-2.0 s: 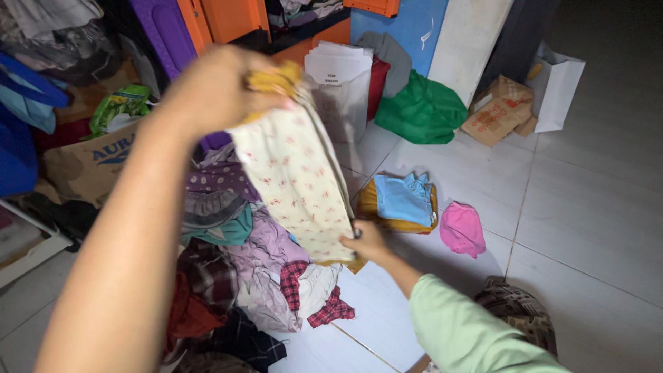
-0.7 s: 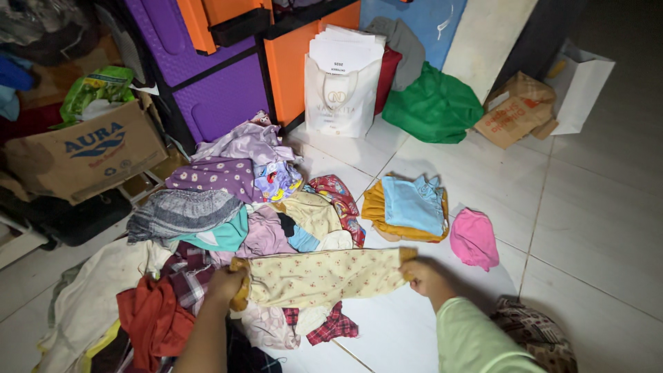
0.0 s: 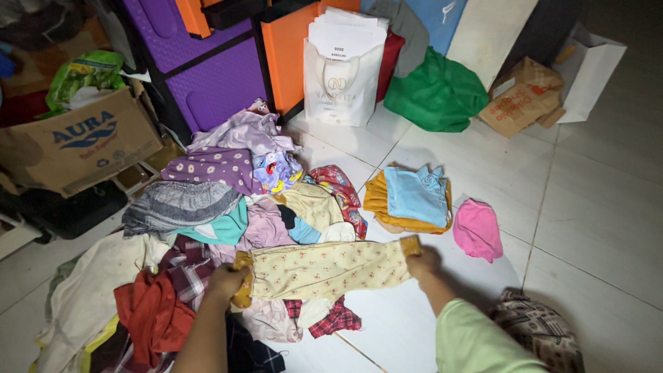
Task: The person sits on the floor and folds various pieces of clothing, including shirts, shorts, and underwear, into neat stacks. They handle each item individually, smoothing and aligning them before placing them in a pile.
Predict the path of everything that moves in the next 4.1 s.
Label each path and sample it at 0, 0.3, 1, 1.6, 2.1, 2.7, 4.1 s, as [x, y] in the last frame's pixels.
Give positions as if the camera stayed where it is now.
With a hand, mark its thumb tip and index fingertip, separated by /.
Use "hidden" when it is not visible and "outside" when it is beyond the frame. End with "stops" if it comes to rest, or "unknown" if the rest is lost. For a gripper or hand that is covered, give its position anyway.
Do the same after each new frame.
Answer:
cream floral pants with mustard cuffs: [326, 269] [296, 271] [313, 265] [337, 258] [336, 262] [375, 263] [450, 241]
left hand: [250, 268]/[242, 273] [248, 266]/[244, 276] [266, 254]/[263, 249] [338, 282]/[338, 253] [334, 266]/[332, 251] [357, 245]/[356, 235] [417, 278]/[413, 257]
right hand: [406, 254]/[410, 250] [344, 260]/[349, 250] [300, 299]/[307, 274] [346, 263]/[350, 261] [346, 261]/[350, 261] [384, 215]/[376, 214] [414, 277]/[417, 251]

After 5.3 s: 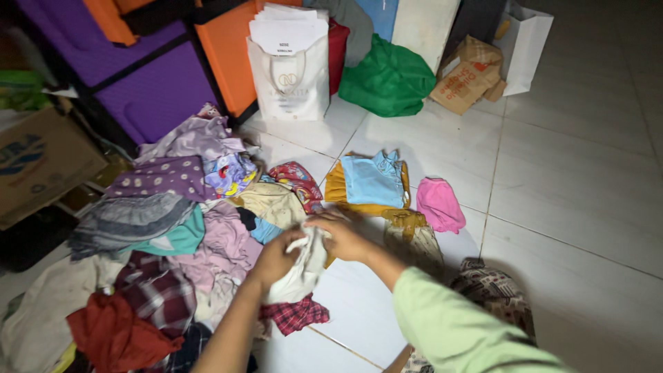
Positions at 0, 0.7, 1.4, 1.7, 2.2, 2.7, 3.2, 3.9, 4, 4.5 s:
small white shorts: [300, 267] [266, 270] [301, 262] [317, 275] [323, 239] [352, 250] [406, 257] [456, 167] [455, 157] [441, 188]
left hand: [299, 249]/[301, 235] [280, 240]/[272, 233] [274, 260]/[263, 257] [279, 256]/[282, 235] [324, 214]/[326, 224] [354, 223]/[351, 215] [404, 237]/[390, 213] [391, 240]/[390, 232] [389, 241]/[390, 234] [387, 247]/[392, 243]
right hand: [329, 241]/[312, 225] [304, 244]/[309, 234] [343, 226]/[348, 224] [359, 227]/[362, 213] [328, 230]/[334, 218] [365, 219]/[364, 197] [398, 230]/[391, 214] [452, 161]/[452, 151] [455, 157]/[455, 145] [437, 226]/[432, 216]

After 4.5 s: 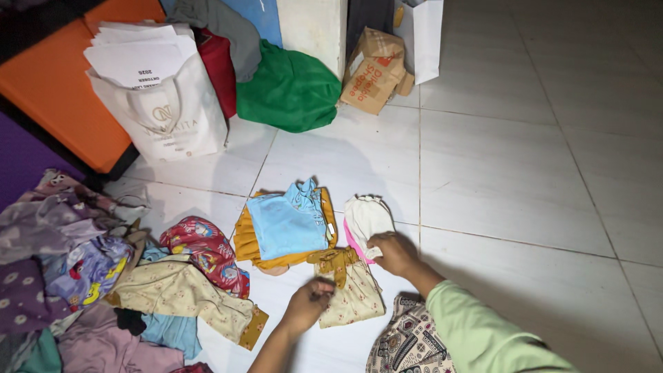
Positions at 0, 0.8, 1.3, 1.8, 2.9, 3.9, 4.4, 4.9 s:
small white shorts: [369, 223] [368, 230] [364, 261] stops
cream long-sleeved shirt with mustard collar: [178, 293] [178, 293] [183, 302] [186, 299] outside outside outside outside
left hand: [327, 297]/[332, 289] [294, 300]/[291, 295] [178, 296]/[174, 310] [176, 300]/[183, 289] [162, 332]/[146, 306] outside outside outside
right hand: [377, 258]/[369, 247] [365, 264]/[357, 238] [320, 296]/[314, 290] [265, 301]/[258, 297] [238, 270]/[216, 263] [211, 320]/[210, 305] [173, 315]/[164, 319] outside

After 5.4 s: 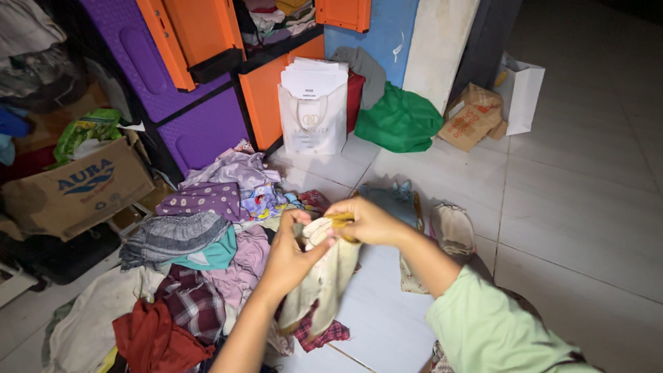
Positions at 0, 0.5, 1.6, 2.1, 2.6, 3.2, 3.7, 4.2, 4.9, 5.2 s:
cream long-sleeved shirt with mustard collar: [321, 271] [351, 245] [355, 236] [326, 212] [324, 270] [325, 287] [339, 280] [340, 288] [336, 284] [340, 282]
left hand: [327, 240]/[306, 219] [329, 284]/[328, 264] [259, 240]/[259, 237] [220, 202]/[215, 189] [233, 295]/[233, 288] [253, 301]/[255, 299] [355, 320]/[340, 285] [347, 337]/[338, 307] [323, 335]/[339, 303] [318, 313]/[340, 291]
right hand: [329, 232]/[323, 224] [337, 213]/[333, 206] [391, 202]/[386, 198] [351, 178]/[352, 172] [360, 295]/[354, 294] [336, 361]/[319, 329] [357, 281]/[355, 280] [373, 283]/[375, 283] [347, 297]/[334, 279] [373, 302]/[345, 290]

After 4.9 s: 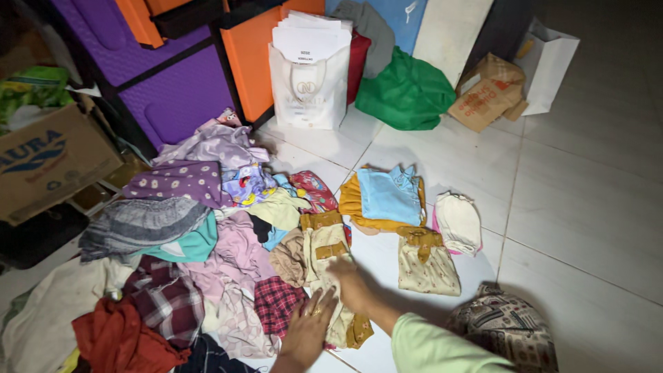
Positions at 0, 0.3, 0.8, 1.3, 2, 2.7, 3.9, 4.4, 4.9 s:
cream long-sleeved shirt with mustard collar: [331, 278] [336, 276] [343, 290] [343, 278] [343, 274] [355, 275] [436, 244] [431, 242] [419, 263]
beige shorts: [289, 258] [289, 258] [289, 258] [289, 258] [289, 258] [289, 258] [289, 258] [289, 258] [348, 289]
left hand: [316, 334]/[334, 300] [310, 310]/[336, 286] [330, 308]/[332, 308] [333, 282]/[316, 265] [340, 290]/[336, 261] [339, 274]/[338, 280] [413, 249]/[427, 223] [427, 254]/[425, 230] [301, 292]/[280, 286]
right hand: [342, 291]/[329, 271] [371, 301]/[341, 287] [354, 296]/[351, 297] [352, 279]/[358, 261] [345, 299]/[350, 268] [359, 275]/[356, 273] [430, 290]/[432, 236] [421, 289]/[430, 240] [372, 272]/[375, 255]

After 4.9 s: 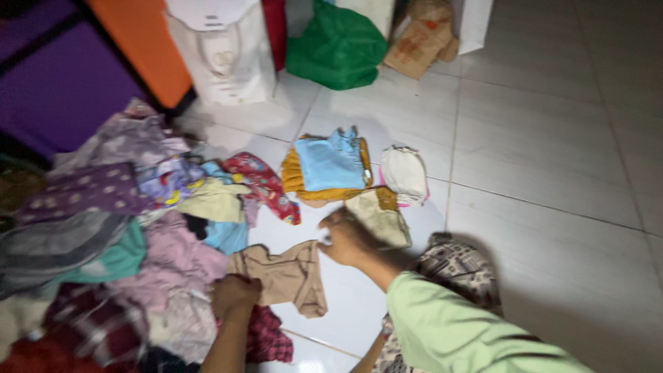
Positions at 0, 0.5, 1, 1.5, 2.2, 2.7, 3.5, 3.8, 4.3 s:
beige shorts: [282, 276] [273, 268] [263, 238] [250, 234] [276, 301] [273, 287] [230, 233] [247, 246] [286, 266]
left hand: [256, 279]/[233, 278] [243, 265]/[251, 253] [185, 261]/[172, 251] [164, 259]/[160, 233] [212, 283]/[206, 274] [235, 257]/[219, 259] [223, 244]/[218, 216] [220, 234]/[214, 218] [269, 300]/[270, 289]
right hand: [321, 246]/[323, 228] [255, 265]/[250, 245] [294, 217]/[294, 203] [273, 218]/[254, 196] [279, 245]/[277, 227] [266, 241]/[273, 228] [249, 226]/[237, 206] [261, 207]/[244, 195] [313, 279]/[307, 269]

